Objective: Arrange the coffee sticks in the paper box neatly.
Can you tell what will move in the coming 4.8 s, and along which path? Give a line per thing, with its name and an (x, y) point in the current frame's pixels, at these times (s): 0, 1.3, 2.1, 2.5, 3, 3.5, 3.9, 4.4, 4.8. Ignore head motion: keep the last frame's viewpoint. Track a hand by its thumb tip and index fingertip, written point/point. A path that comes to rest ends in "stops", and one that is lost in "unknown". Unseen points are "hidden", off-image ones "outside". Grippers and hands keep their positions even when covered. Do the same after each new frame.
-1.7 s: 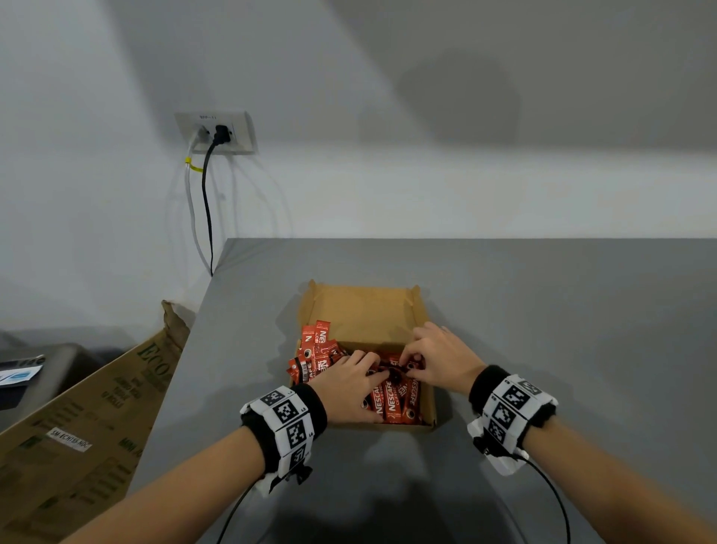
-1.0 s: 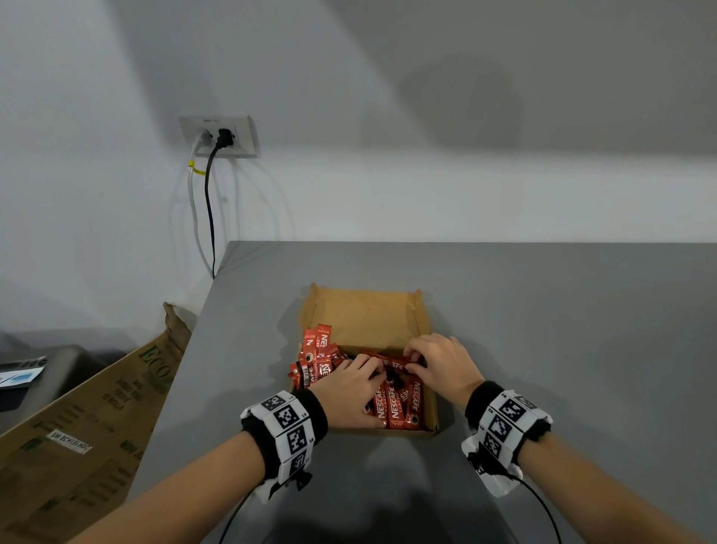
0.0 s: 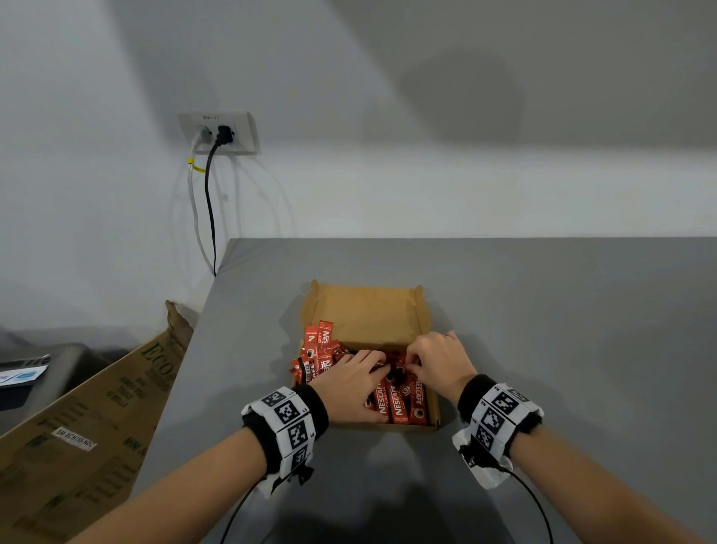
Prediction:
bunch of red coffee sticks: (401, 396) (401, 396) (400, 399) (398, 398) (402, 371) (397, 389) (395, 392) (396, 367) (392, 362)
left hand: (390, 412)/(393, 357) (389, 413)/(393, 362) (389, 415)/(390, 364) (388, 416)/(389, 364) (390, 417)/(392, 363) (391, 418)/(393, 360) (391, 417)/(390, 365) (393, 415)/(393, 356) (374, 357)/(379, 351)
right hand: (408, 355)/(405, 360) (414, 364)/(404, 367) (413, 396)/(389, 368) (410, 403)/(404, 390) (423, 360)/(411, 363) (407, 373)/(395, 363) (400, 402)/(398, 385) (404, 369)/(410, 368) (402, 366)/(407, 360)

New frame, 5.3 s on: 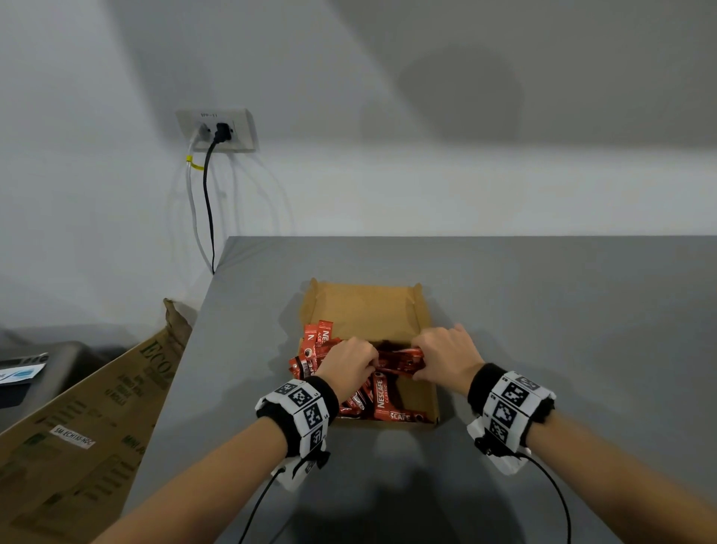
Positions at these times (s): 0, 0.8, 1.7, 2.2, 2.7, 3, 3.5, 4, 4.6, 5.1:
red Nescafe coffee stick: hidden hidden (380, 340) (376, 340) (401, 330) (392, 378) (402, 344) (397, 366) hidden hidden
left hand: (374, 358)/(377, 360) (371, 343)/(377, 344) (391, 335)/(393, 336) (368, 332)/(378, 327) (369, 330)/(373, 327) (372, 371)/(382, 366) (376, 367)/(383, 363) (379, 375)/(382, 371) (382, 360)/(381, 354) (372, 359)/(372, 364)
right hand: (407, 371)/(415, 356) (409, 360)/(414, 349) (387, 348)/(393, 335) (406, 322)/(407, 326) (409, 339)/(414, 339) (407, 373)/(415, 379) (411, 348)/(418, 351) (407, 370)/(406, 368) (399, 362)/(405, 365) (411, 365)/(414, 362)

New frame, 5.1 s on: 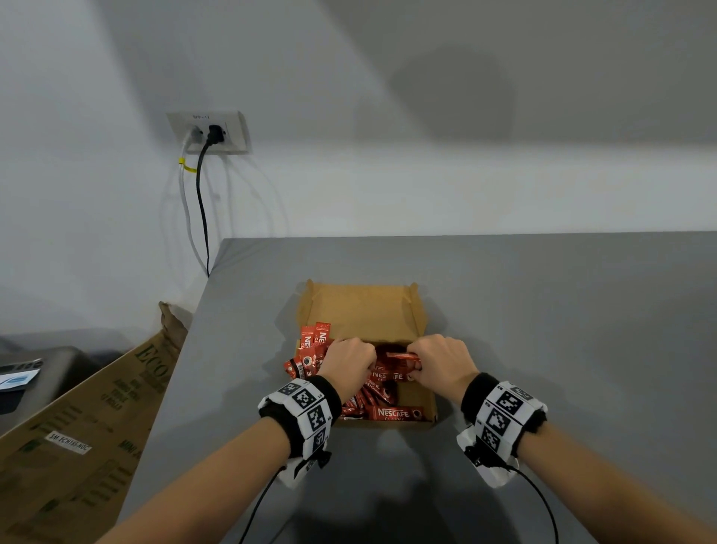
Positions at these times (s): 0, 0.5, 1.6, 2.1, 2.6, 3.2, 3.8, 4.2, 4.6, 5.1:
red Nescafe coffee stick: hidden hidden (381, 391) (375, 396) (381, 334) (379, 342) (380, 348) (399, 349) (390, 372) hidden
red Nescafe coffee stick: hidden hidden hidden hidden hidden (419, 327) (415, 340) (425, 344) (401, 360) (388, 363)
left hand: (367, 359)/(368, 364) (363, 364)/(364, 360) (369, 367)/(367, 367) (364, 378)/(374, 379) (366, 319)/(372, 302) (370, 335)/(376, 329) (364, 336)/(371, 331) (360, 334)/(366, 331) (364, 395)/(369, 396) (367, 381)/(366, 383)
right hand: (407, 364)/(410, 362) (410, 363)/(412, 365) (406, 368)/(407, 352) (393, 366)/(398, 370) (384, 337)/(385, 346) (403, 320)/(404, 331) (394, 349)/(398, 346) (410, 358)/(415, 356) (403, 369)/(409, 372) (400, 366)/(399, 366)

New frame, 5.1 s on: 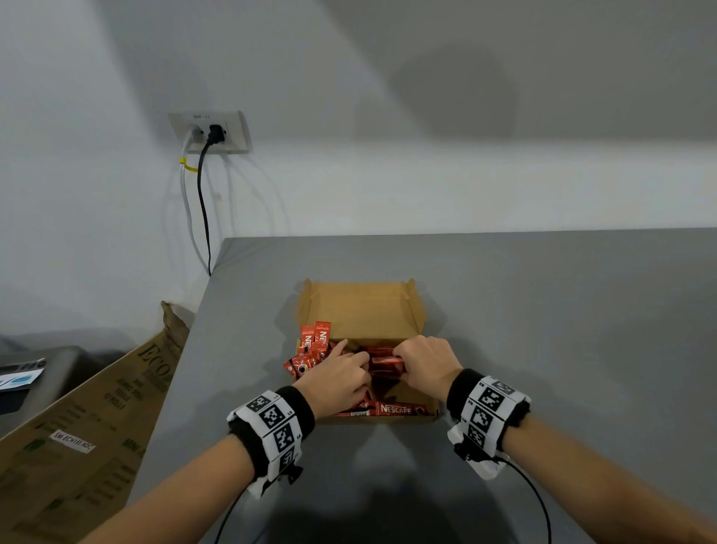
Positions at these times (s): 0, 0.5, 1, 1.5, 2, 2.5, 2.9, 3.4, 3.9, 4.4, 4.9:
red Nescafe coffee stick: (389, 360) (408, 336) (399, 345) (411, 347) (398, 361) (399, 371) (397, 369) (404, 366) (402, 358) (416, 349) (416, 347)
left hand: (368, 378)/(368, 380) (372, 361)/(371, 362) (372, 360)/(371, 362) (370, 361)/(369, 362) (367, 360)/(369, 361) (365, 360)/(368, 366) (378, 369)/(370, 363) (379, 370)/(372, 362) (376, 371)/(371, 364) (373, 369)/(370, 363) (376, 368)/(379, 359)
right hand: (401, 364)/(400, 363) (408, 344)/(395, 325) (394, 347)/(403, 355) (404, 341)/(400, 355) (398, 362)/(406, 359) (394, 375)/(405, 368) (393, 378)/(401, 360) (408, 375)/(409, 365) (409, 368)/(406, 360) (404, 376)/(411, 350) (402, 374)/(409, 348)

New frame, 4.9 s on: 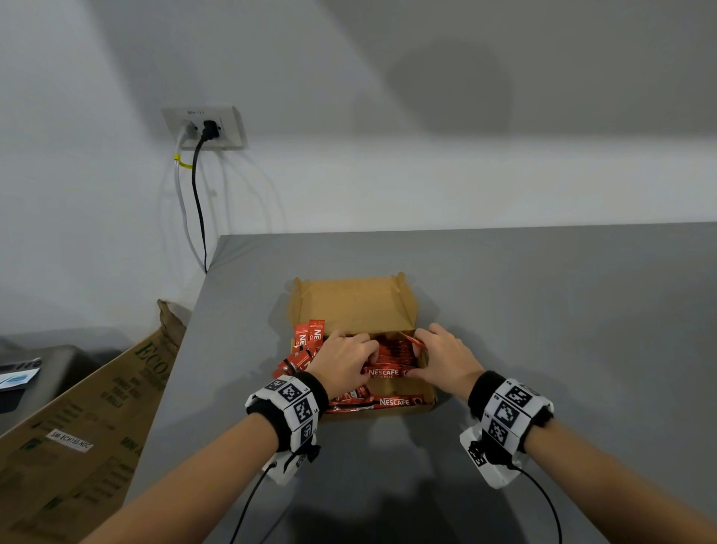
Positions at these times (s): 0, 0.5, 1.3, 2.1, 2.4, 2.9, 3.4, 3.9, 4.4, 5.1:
red Nescafe coffee stick: (413, 343) (405, 330) (388, 340) (390, 378) hidden hidden hidden hidden hidden hidden
left hand: (373, 364)/(376, 355) (380, 347)/(378, 338) (393, 324)/(399, 307) (380, 371)/(376, 367) (379, 361)/(376, 362) (377, 366)/(372, 359) (374, 364)/(369, 361) (368, 368)/(370, 364) (375, 372)/(374, 362) (374, 367)/(375, 357)
right hand: (400, 370)/(407, 344) (407, 335)/(407, 332) (382, 344)/(387, 347) (400, 372)/(400, 370) (399, 369)/(402, 363) (398, 368)/(402, 362) (419, 367)/(412, 353) (423, 365)/(424, 373) (413, 372)/(422, 370) (386, 394)/(389, 393)

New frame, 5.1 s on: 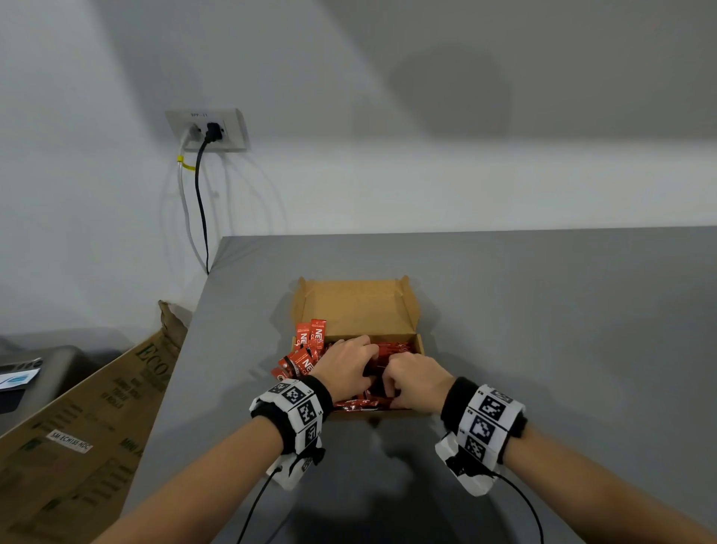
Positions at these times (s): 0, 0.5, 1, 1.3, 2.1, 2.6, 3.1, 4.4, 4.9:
bunch of red coffee sticks: (390, 354) (387, 356) (381, 360) (380, 359) (393, 363) (392, 360) (391, 356) (391, 365) (378, 363)
red Nescafe coffee stick: (382, 403) (395, 374) (381, 376) hidden hidden hidden hidden hidden hidden
left hand: (375, 368)/(375, 359) (378, 367)/(378, 347) (367, 365)/(369, 363) (369, 377)/(366, 373) (378, 372)/(376, 363) (379, 373)/(375, 366) (375, 370)/(376, 361) (375, 373)/(376, 359) (341, 330)/(352, 331)
right hand: (387, 395)/(389, 394) (392, 374)/(400, 370) (389, 378)/(392, 371) (387, 376)/(390, 372) (412, 377)/(416, 368) (417, 376)/(419, 371) (414, 366)/(416, 354) (407, 379)/(414, 372) (383, 372)/(390, 370)

